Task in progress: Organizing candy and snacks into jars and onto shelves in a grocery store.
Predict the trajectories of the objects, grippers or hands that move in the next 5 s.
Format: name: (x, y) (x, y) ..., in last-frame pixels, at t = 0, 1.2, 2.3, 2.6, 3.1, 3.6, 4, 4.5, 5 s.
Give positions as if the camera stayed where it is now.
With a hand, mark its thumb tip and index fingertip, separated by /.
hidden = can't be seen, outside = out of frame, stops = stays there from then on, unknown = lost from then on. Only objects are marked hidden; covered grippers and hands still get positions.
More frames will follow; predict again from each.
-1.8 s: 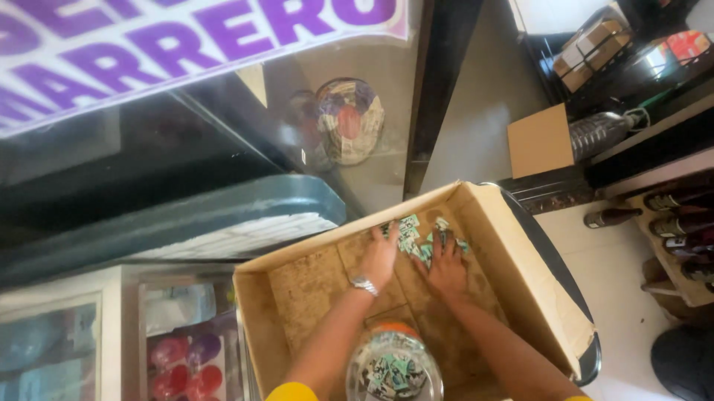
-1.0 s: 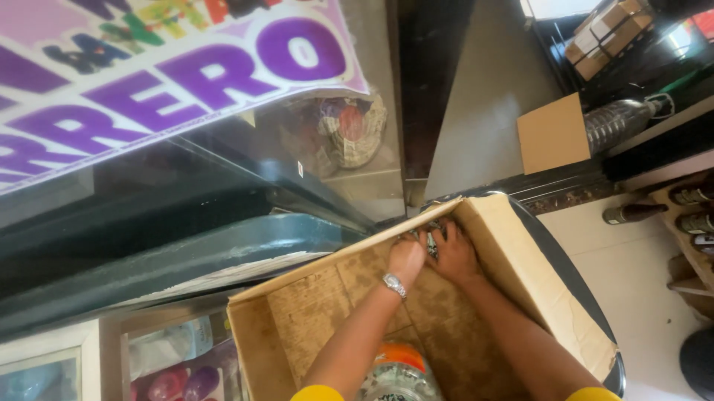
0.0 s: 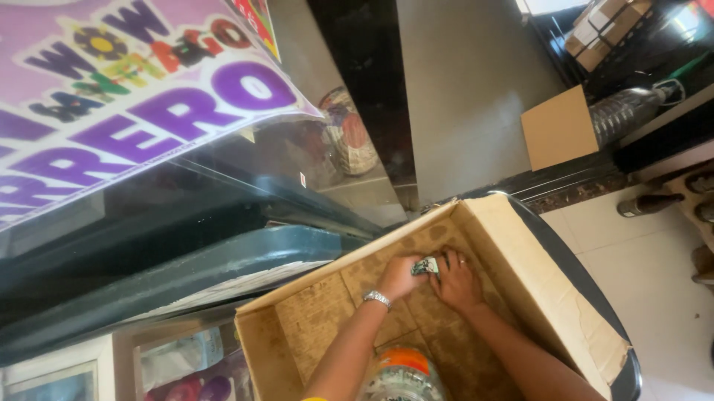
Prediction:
bunch of green wrapped candies: (422, 266) (392, 387) outside outside outside hidden hidden hidden hidden
bunch of green wrapped candies: (442, 262) (469, 268) (499, 310) (500, 314) (502, 316) (502, 319) (505, 323) (507, 335) (468, 308)
left hand: (426, 277)/(425, 262) outside/(395, 379) outside outside outside outside/(381, 389) (406, 384)/(393, 349) (404, 359)/(401, 348) outside/(293, 400)
right hand: (431, 272)/(436, 253) (462, 262)/(472, 257) (486, 288)/(491, 303) (486, 291)/(490, 305) (489, 293)/(491, 309) (490, 296)/(491, 310) (492, 301)/(494, 316) (495, 313)/(495, 327) (453, 284)/(452, 301)

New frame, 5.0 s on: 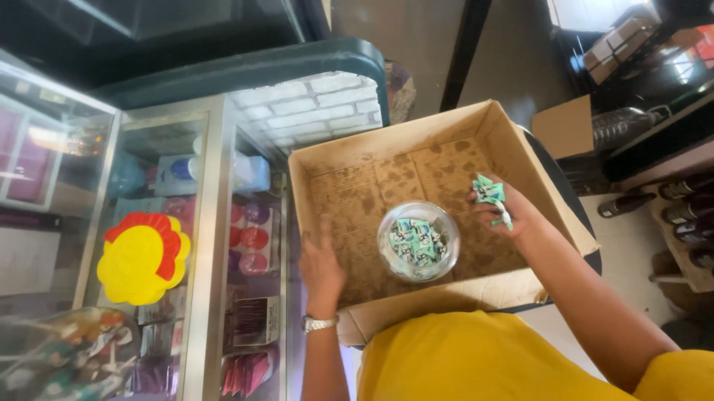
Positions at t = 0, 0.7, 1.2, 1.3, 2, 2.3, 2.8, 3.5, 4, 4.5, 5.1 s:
bunch of green wrapped candies: (490, 195) (443, 197) (482, 190) (478, 195) (473, 199) (451, 202) (460, 199) (473, 204) (439, 226) hidden hidden
large clear jar with colorful orange label: (417, 242) (417, 242) (417, 242) (417, 242) (417, 242) (417, 242) (417, 242) (417, 242) (417, 242) (417, 242) (410, 267)
left hand: (341, 249)/(326, 240) (461, 234)/(450, 235) (424, 233)/(410, 228) (439, 233)/(422, 227) (435, 230)/(412, 244) (447, 223)/(435, 219) (430, 227)/(426, 230) (418, 243)/(402, 246) (408, 232)/(397, 242) (385, 239)/(378, 245) (370, 254)/(383, 256)
right hand: (482, 174)/(477, 187) (437, 173)/(433, 197) (482, 165)/(477, 178) (480, 170)/(473, 182) (475, 177)/(470, 186) (444, 198)/(445, 203) (455, 191)/(456, 199) (476, 186)/(467, 190) (424, 232)/(427, 227) (401, 242)/(395, 241) (453, 238)/(433, 250)

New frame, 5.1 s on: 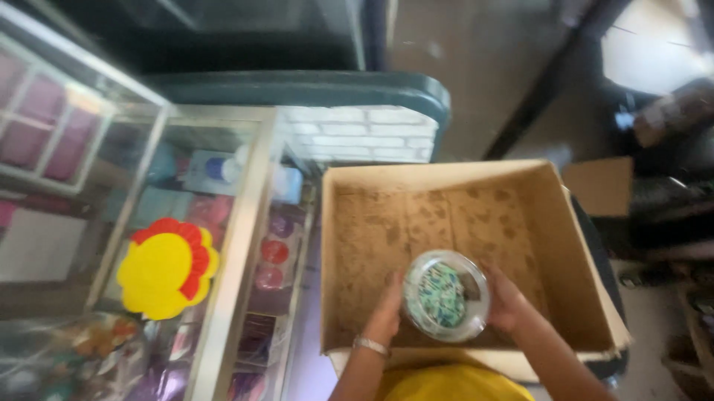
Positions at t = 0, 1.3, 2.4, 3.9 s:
large clear jar with colorful orange label: (445, 295) (410, 242) stops
yellow flower-shaped lid with red handle: (166, 267) (406, 226) (408, 227) (412, 224)
left hand: (399, 270)/(409, 273) (442, 261)/(417, 213) (434, 269)/(375, 223) (427, 268)/(367, 224)
right hand: (486, 267)/(462, 276) (538, 250)/(534, 252) (433, 283)/(376, 244) (437, 284)/(441, 294)

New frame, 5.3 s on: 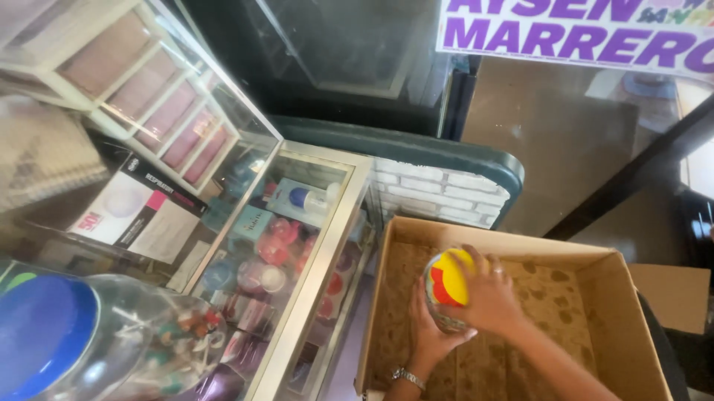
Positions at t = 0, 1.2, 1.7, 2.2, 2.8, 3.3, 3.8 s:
large clear jar with colorful orange label: (450, 296) (328, 305) (225, 322) (146, 325) (146, 325) (146, 325) hidden
yellow flower-shaped lid with red handle: (453, 277) (177, 323) (77, 343) outside outside hidden hidden
left hand: (474, 333)/(418, 280) (334, 341)/(274, 310) (272, 354)/(262, 347) (288, 372)/(269, 353) outside outside outside
right hand: (442, 307)/(452, 252) (417, 340)/(409, 286) (340, 317)/(350, 248) (328, 382)/(278, 337) outside outside outside

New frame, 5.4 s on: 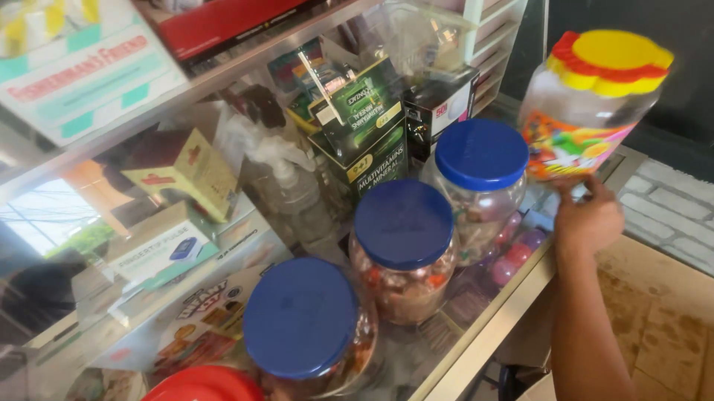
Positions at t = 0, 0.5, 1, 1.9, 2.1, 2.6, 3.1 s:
large clear jar with colorful orange label: (580, 120) (658, 105) (658, 105) (658, 105) (658, 105) (658, 105) hidden
yellow flower-shaped lid with red handle: (609, 60) (691, 27) (691, 27) (691, 27) (691, 27) hidden hidden
blue-lidded jar of lollipops: (475, 195) (514, 171) (606, 141) (606, 141) (606, 141) (606, 141) hidden
blue-lidded jar of dark wrapped candies: (312, 332) (312, 332) (312, 332) (595, 277) (593, 303) (431, 327) (381, 276)
red-lidded jar with white sticker: (206, 389) (248, 362) (302, 328) (426, 242) (438, 240) (459, 221) (459, 221)
right hand: (560, 190)/(592, 179) (468, 220)/(553, 158) (525, 210)/(581, 173) (530, 298)/(671, 255) (541, 334)/(649, 283) (414, 383)/(497, 311) (358, 337)/(400, 317)

